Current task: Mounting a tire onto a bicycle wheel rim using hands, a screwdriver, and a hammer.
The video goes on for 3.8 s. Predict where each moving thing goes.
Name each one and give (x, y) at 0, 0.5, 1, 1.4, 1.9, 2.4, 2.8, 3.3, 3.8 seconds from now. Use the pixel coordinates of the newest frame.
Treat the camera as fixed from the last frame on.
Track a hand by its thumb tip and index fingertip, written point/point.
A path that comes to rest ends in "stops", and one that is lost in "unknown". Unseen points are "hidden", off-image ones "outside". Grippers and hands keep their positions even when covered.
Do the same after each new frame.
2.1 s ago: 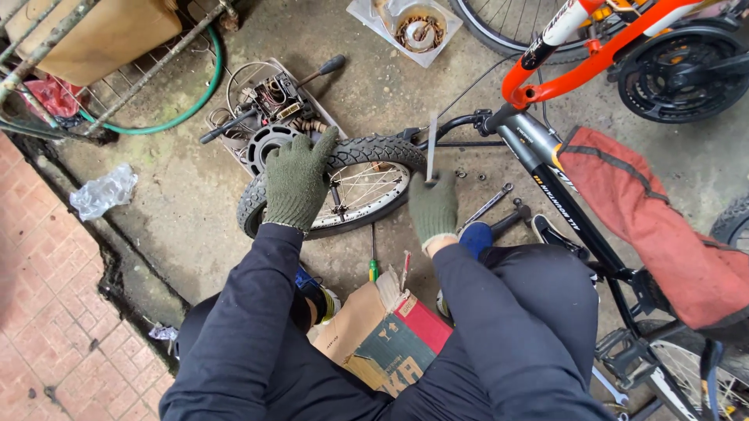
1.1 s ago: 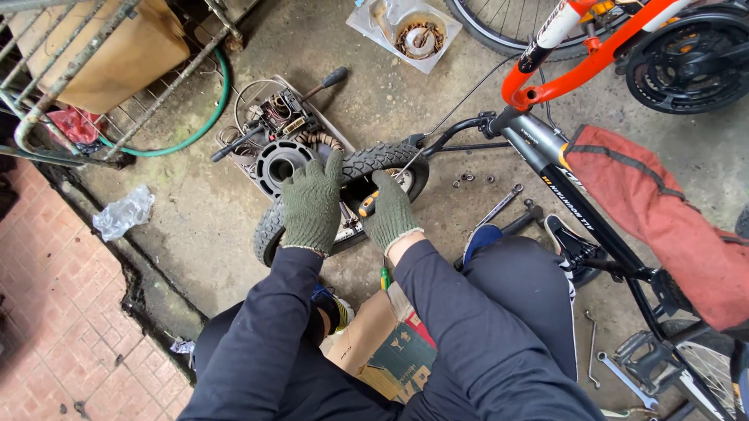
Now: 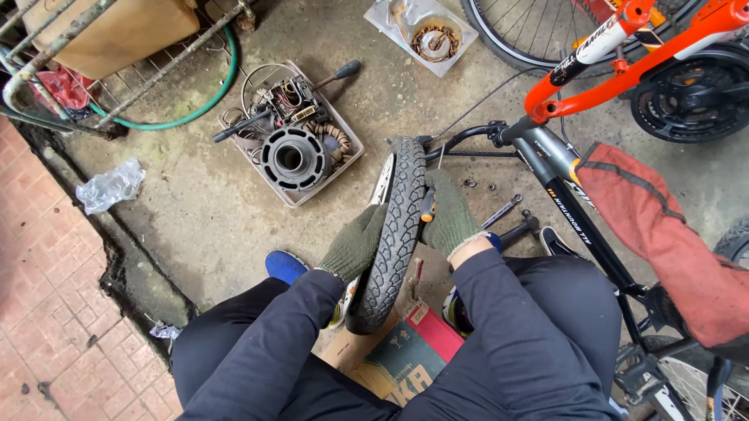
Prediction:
small bicycle wheel with white rim and tire: (387, 234) (377, 226) (380, 229) (377, 228) (357, 232) (341, 224) (355, 208) (371, 203) (385, 194)
screwdriver with orange and black handle: (433, 187) (426, 182) (426, 179) (420, 178) (384, 178) (410, 157) (368, 241) (396, 218) (432, 165)
left hand: (388, 207)/(384, 206) (392, 216)/(384, 223) (386, 218)/(382, 232) (379, 215)/(375, 227) (356, 215)/(354, 206) (321, 200)/(336, 195) (346, 184)/(349, 175) (364, 244)/(363, 235) (400, 254)/(371, 212)
right hand: (431, 176)/(421, 183) (416, 163)/(405, 181) (408, 178)/(401, 179) (414, 182)/(391, 186) (362, 207)/(374, 193) (395, 177)/(391, 171) (348, 272)/(368, 227) (364, 244)/(397, 212) (403, 185)/(408, 171)

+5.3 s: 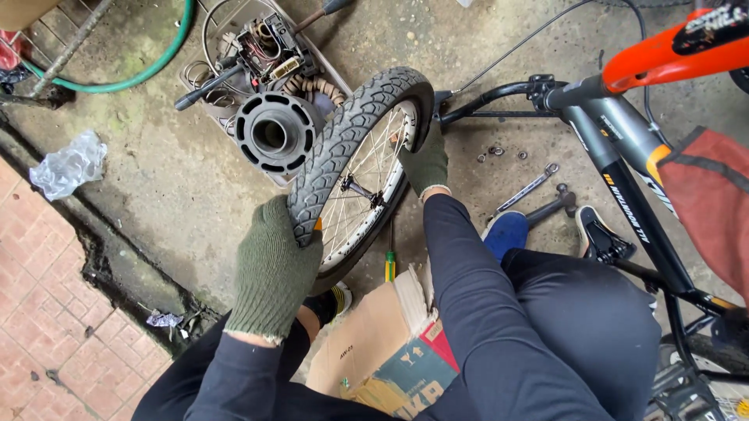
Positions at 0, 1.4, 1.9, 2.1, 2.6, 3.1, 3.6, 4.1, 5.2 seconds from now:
small bicycle wheel with white rim and tire: (358, 181) (384, 189) (378, 200) (377, 208) (396, 167) (465, 202) (506, 212) (525, 234) (357, 197)
left hand: (324, 235)/(290, 207) (376, 228)/(354, 182) (365, 206)/(361, 204) (364, 204)/(364, 194) (332, 214)/(320, 218) (394, 233)/(379, 201) (409, 226)/(386, 203) (339, 231)/(346, 223) (321, 222)/(234, 154)
right hand: (398, 145)/(430, 116) (381, 211)/(390, 202) (374, 210)/(395, 213) (372, 210)/(391, 215) (379, 172)/(386, 176) (441, 186)/(448, 183) (520, 222)/(524, 212) (684, 211)/(680, 194) (338, 262)/(351, 203)

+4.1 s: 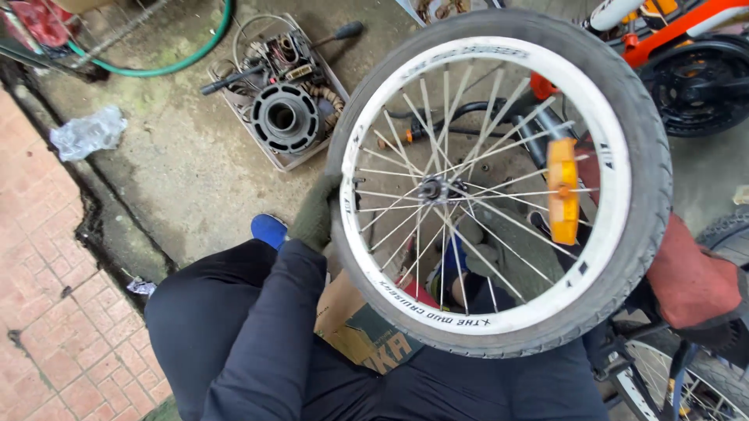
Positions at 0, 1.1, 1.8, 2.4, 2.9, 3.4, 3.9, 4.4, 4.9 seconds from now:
small bicycle wheel with white rim and tire: (486, 187) (368, 108) (385, 82) (373, 127) (381, 140) (381, 132) (421, 154) stops
left hand: (339, 178)/(344, 178) (350, 98)/(296, 54) (371, 116)/(336, 53) (385, 129)/(351, 98) (381, 162)/(358, 161) (386, 171)/(378, 154) (431, 182)/(433, 161) (447, 174)/(455, 165) (449, 181)/(450, 167)
right hand: (597, 173)/(595, 162) (346, 169)/(357, 135) (370, 154)/(376, 139) (366, 159)/(383, 125) (382, 177)/(378, 156) (381, 179)/(388, 171) (434, 175)/(453, 180) (438, 168)/(467, 161) (442, 175)/(478, 151)

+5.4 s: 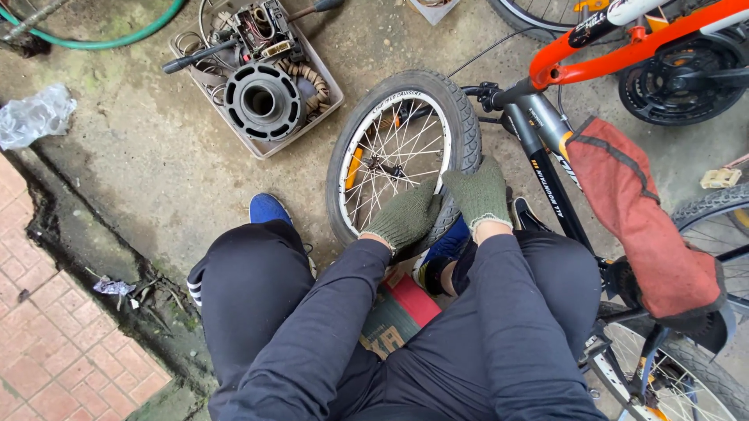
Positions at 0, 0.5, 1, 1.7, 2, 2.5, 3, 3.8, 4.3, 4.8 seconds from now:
small bicycle wheel with white rim and tire: (401, 164) (408, 163) (408, 157) (409, 156) (403, 152) (404, 151) (410, 149) (406, 153) (411, 156) (402, 164)
left hand: (439, 203)/(434, 187) (441, 204)/(436, 184) (438, 203)/(433, 194) (442, 181)/(440, 154) (446, 183)/(439, 162) (442, 176)/(434, 153) (436, 184)/(429, 154) (437, 192)/(438, 165) (436, 188)/(441, 163) (435, 197)/(437, 171)
right hand: (437, 172)/(476, 157) (439, 171)/(482, 155) (433, 160)/(473, 150) (432, 179)/(476, 159) (438, 177)/(476, 158) (435, 180)/(470, 155) (444, 184)/(460, 173) (431, 193)/(458, 160) (436, 178)/(475, 156) (431, 180)/(465, 169)

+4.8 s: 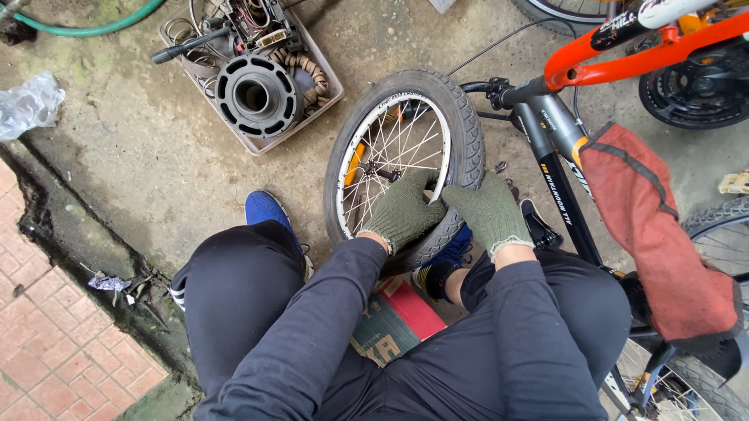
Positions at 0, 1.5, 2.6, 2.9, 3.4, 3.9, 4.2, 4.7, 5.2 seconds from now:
small bicycle wheel with white rim and tire: (404, 170) (403, 170) (329, 176) (300, 167) (295, 175) (304, 176) (304, 174) (319, 169) (326, 168)
left hand: (438, 206)/(441, 178) (440, 148)/(437, 141) (346, 220)/(306, 194) (289, 187)/(242, 163) (272, 202)/(243, 197) (292, 205)/(267, 196) (298, 199)/(267, 187) (277, 186)/(282, 183) (279, 183)/(299, 184)
right hand: (434, 189)/(470, 174) (431, 191)/(466, 165) (353, 216)/(324, 177) (290, 209)/(296, 184) (277, 216)/(280, 205) (286, 213)/(293, 191) (293, 212)/(295, 193) (316, 208)/(305, 182) (304, 213)/(325, 190)

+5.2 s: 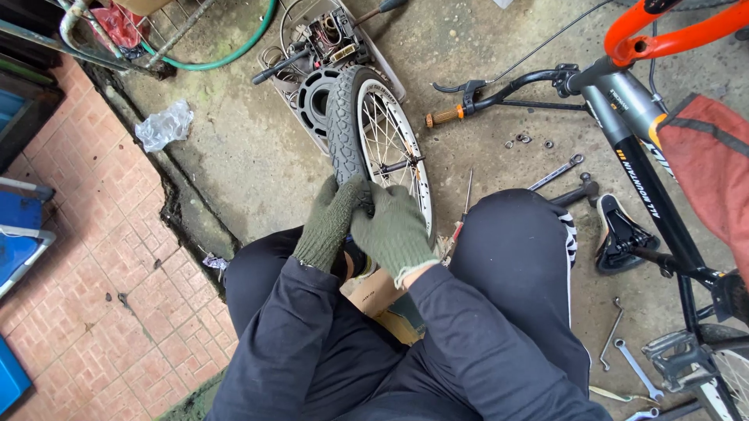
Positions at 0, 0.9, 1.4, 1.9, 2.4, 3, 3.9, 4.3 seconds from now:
left hand: (335, 176)/(355, 178) (372, 169)/(337, 169) (382, 153)/(348, 159) (380, 171)/(339, 165) (380, 166)/(356, 157) (358, 118)/(361, 146) (321, 134)/(335, 149) (318, 129)/(332, 144)
right hand: (354, 202)/(376, 182) (346, 235)/(371, 212) (345, 232)/(363, 219) (346, 230)/(367, 219) (377, 187)/(400, 170) (389, 158)/(383, 167) (374, 168)/(384, 183) (377, 151)/(382, 170)

